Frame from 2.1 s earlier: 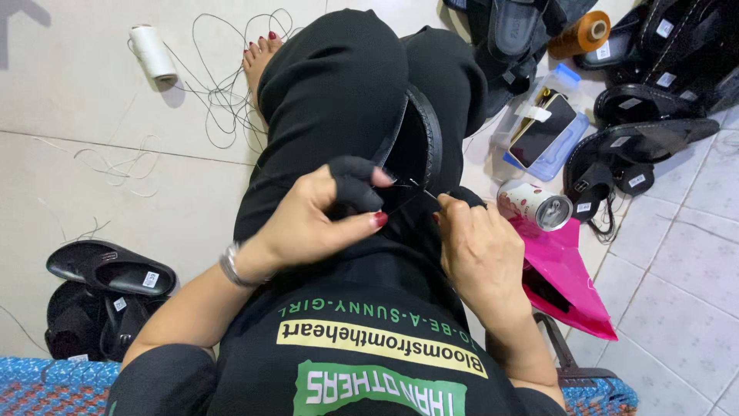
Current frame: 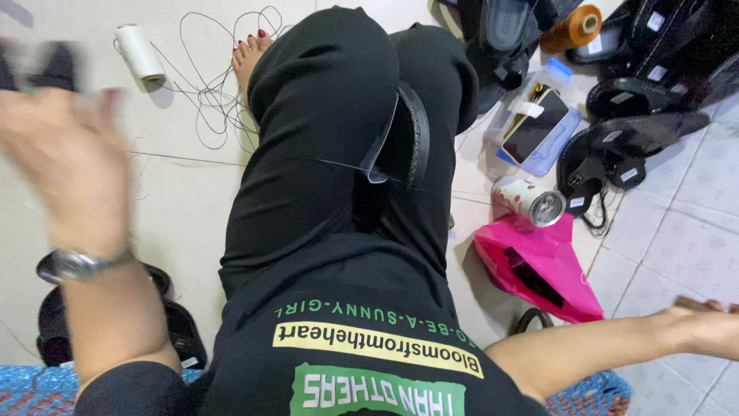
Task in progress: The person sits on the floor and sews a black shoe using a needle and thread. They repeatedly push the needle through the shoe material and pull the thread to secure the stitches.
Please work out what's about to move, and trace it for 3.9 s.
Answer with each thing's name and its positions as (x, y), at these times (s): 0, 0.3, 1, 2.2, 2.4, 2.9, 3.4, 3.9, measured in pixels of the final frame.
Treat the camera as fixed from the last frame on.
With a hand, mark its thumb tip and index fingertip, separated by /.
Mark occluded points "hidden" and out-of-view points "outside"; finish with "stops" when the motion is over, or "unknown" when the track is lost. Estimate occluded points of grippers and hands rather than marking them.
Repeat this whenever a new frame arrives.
black sandal: (398, 139) (405, 136) (403, 137) (414, 133) (418, 130) (406, 148) (403, 152) (407, 146)
wooden-handled sewing awl: (699, 305) (458, 211) (392, 297) (453, 196) (458, 196) (435, 220) (425, 210) (485, 246)
black thread: (341, 164) (407, 188) (393, 247) (275, 140) (285, 144) (394, 213) (398, 205) (425, 217)
left hand: (135, 115)/(98, 116) (397, 190)/(362, 195) (388, 209)/(389, 197) (411, 195)/(420, 132) (417, 192)/(413, 149) (378, 235)/(378, 219) (393, 218)/(397, 201) (408, 206)/(415, 162)
right hand: (726, 278)/(722, 279) (421, 215)/(432, 192) (418, 320)/(408, 303) (468, 221)/(437, 185) (475, 222)/(445, 187) (443, 243)/(429, 216) (431, 226)/(430, 210) (431, 252)/(439, 241)

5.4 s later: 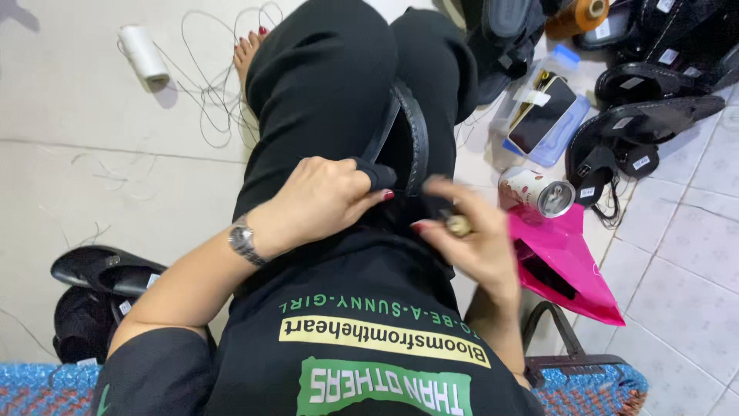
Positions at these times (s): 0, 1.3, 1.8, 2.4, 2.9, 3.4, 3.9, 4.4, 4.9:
wooden-handled sewing awl: (458, 224) (446, 203) (454, 202) (429, 216) (444, 221) (433, 218) (435, 215) (420, 208) (473, 247)
black thread: (402, 199) (362, 181) (291, 156) (383, 216) (400, 217) (390, 205) (397, 204) (382, 192) (420, 216)
left hand: (390, 204)/(351, 205) (324, 179)/(245, 68) (425, 195)/(401, 171) (368, 253)/(370, 241) (393, 233)/(399, 214) (382, 228)/(387, 209) (393, 233)/(400, 219) (374, 204)/(374, 188) (395, 214)/(403, 180)
right hand: (426, 223)/(440, 188) (457, 222)/(427, 194) (465, 230)/(435, 191) (433, 243)/(431, 224) (459, 254)/(445, 220) (446, 237)/(414, 215) (448, 231)/(425, 209) (427, 224)/(422, 216) (441, 254)/(442, 228)

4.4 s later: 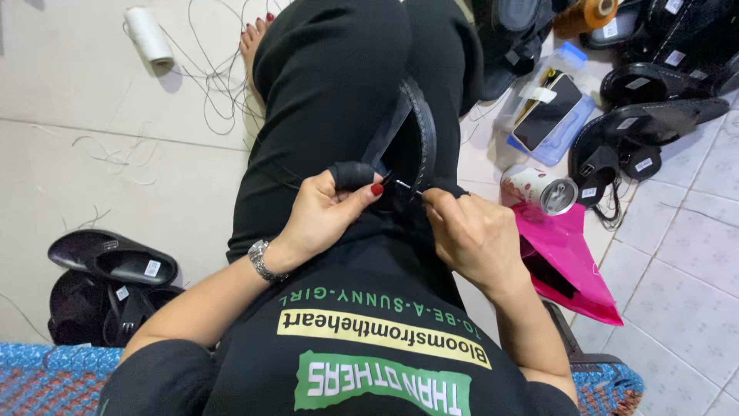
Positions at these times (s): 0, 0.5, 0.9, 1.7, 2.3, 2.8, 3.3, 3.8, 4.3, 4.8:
black sandal: (404, 139) (408, 139) (412, 137) (402, 140) (408, 135) (406, 137) (406, 137) (421, 138) (405, 144) (406, 147)
wooden-handled sewing awl: (427, 198) (479, 237) (492, 225) (692, 269) (457, 205) (463, 227) (456, 201) (469, 207) (434, 207) (430, 209)
black thread: (390, 180) (428, 205) (437, 204) (349, 166) (414, 186) (316, 154) (377, 182) (303, 158) (393, 197) (402, 202)
left hand: (382, 192)/(382, 176) (403, 202)/(413, 167) (423, 202)/(426, 164) (153, 90)/(112, 45) (405, 179)/(372, 189) (215, 88)/(208, 89) (382, 215)/(387, 111) (418, 206)/(406, 164) (395, 216)/(398, 183) (396, 214)/(399, 196)
right hand: (434, 214)/(430, 205) (447, 244)/(449, 218) (450, 235)/(455, 228) outside/(738, 277) (424, 196)/(424, 206) (465, 261)/(446, 229) (464, 222)/(436, 192) (470, 232)/(446, 192) (436, 232)/(428, 201) (437, 225)/(433, 211)

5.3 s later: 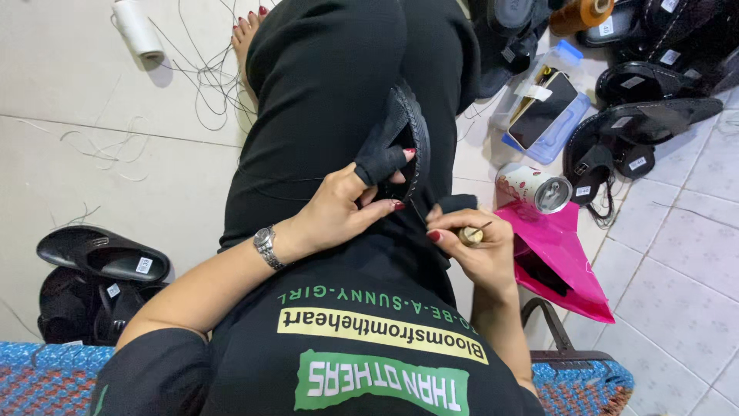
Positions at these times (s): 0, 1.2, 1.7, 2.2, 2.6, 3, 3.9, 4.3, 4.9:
wooden-handled sewing awl: (471, 235) (716, 265) (446, 208) (458, 238) (447, 204) (455, 212) (428, 215) (484, 265) (440, 224)
black thread: (418, 216) (335, 171) (408, 192) (289, 146) (364, 187) (303, 179) (402, 214) (433, 230) (353, 190)
left hand: (404, 211)/(410, 180) (245, 129)/(239, 113) (401, 188)/(369, 196) (157, 96)/(140, 83) (314, 174)/(263, 78) (409, 211)/(417, 160) (384, 226)/(396, 208) (391, 230)/(407, 195) (351, 200)/(323, 102)
right hand: (425, 239)/(428, 230) (704, 242)/(713, 257) (414, 202)/(415, 216) (457, 271)/(439, 239) (453, 225)/(427, 196) (460, 248)/(436, 196) (432, 233)/(432, 217) (479, 287)/(472, 245) (441, 244)/(424, 214)

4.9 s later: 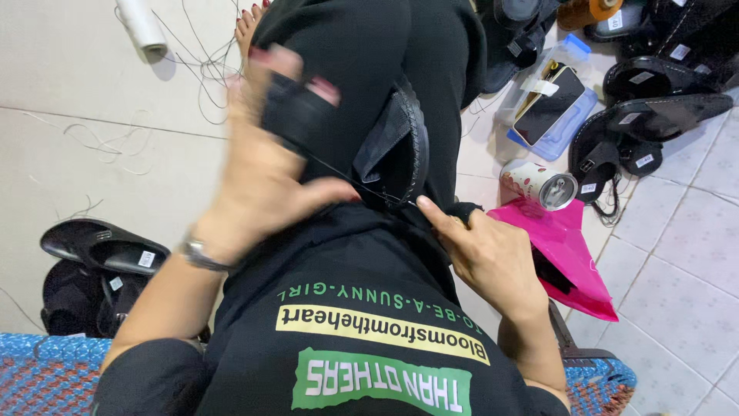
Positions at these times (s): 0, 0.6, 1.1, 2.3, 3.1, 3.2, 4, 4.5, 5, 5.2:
black sandal: (395, 141) (406, 142) (397, 147) (407, 134) (392, 142) (392, 142) (398, 135) (397, 142) (411, 138) (410, 137)
wooden-handled sewing awl: (441, 216) (444, 212) (431, 211) (495, 230) (487, 232) (632, 249) (450, 210) (446, 211) (458, 211) (450, 206)
black thread: (352, 181) (298, 149) (387, 202) (436, 209) (390, 192) (326, 160) (409, 194) (328, 163) (288, 154) (285, 155)
left hand: (350, 191)/(322, 90) (404, 216)/(420, 154) (378, 219)/(374, 209) (422, 210)/(415, 179) (336, 172)/(330, 169) (239, 110)/(216, 118) (393, 190)/(363, 195) (136, 83)/(119, 72) (401, 217)/(421, 148) (401, 212)/(403, 162)
right hand: (441, 237)/(425, 206) (446, 235)/(424, 202) (433, 230)/(429, 209) (463, 258)/(466, 254) (499, 219)/(498, 213) (659, 231)/(664, 253) (415, 209)/(416, 214) (448, 235)/(429, 202) (466, 247)/(436, 198) (455, 238)/(431, 195)

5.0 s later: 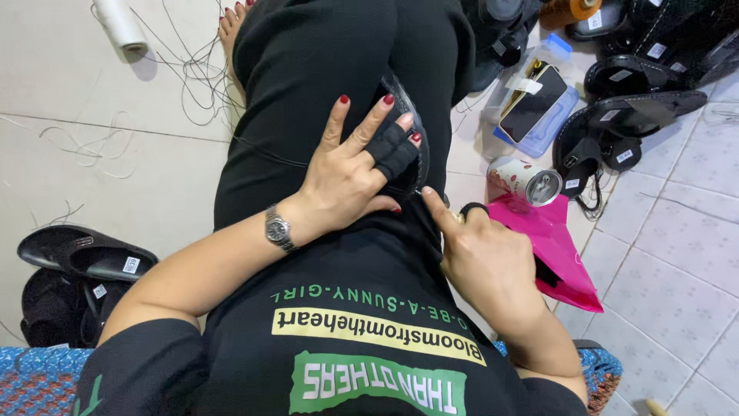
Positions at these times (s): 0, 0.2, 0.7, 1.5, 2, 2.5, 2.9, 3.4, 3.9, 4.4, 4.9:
black sandal: (401, 139) (400, 137) (386, 138) (390, 143) (395, 145) (382, 142) (385, 145) (386, 143) (386, 147) (392, 144) (393, 139)
wooden-handled sewing awl: (448, 210) (440, 205) (415, 213) (474, 257) (477, 228) (527, 245) (459, 211) (438, 219) (437, 214) (438, 210) (419, 200)
black thread: (277, 156) (274, 157) (378, 203) (423, 223) (429, 216) (342, 176) (400, 209) (398, 204) (331, 186) (386, 201) (276, 170)
left hand: (392, 217)/(411, 149) (393, 212)/(394, 162) (377, 218)/(374, 195) (386, 219)/(396, 198) (405, 218)/(402, 192) (306, 152)/(286, 166) (377, 219)/(343, 222) (387, 200)/(366, 198) (106, 96)/(65, 93) (383, 231)/(404, 156) (392, 218)/(404, 156)
right hand: (457, 245)/(426, 197) (446, 237)/(422, 194) (414, 240)/(408, 207) (465, 269)/(456, 237) (447, 246)/(449, 246) (565, 238)/(573, 234) (477, 214)/(491, 197) (404, 223)/(403, 226) (439, 235)/(420, 204) (444, 235)/(418, 204) (416, 228)/(409, 199)

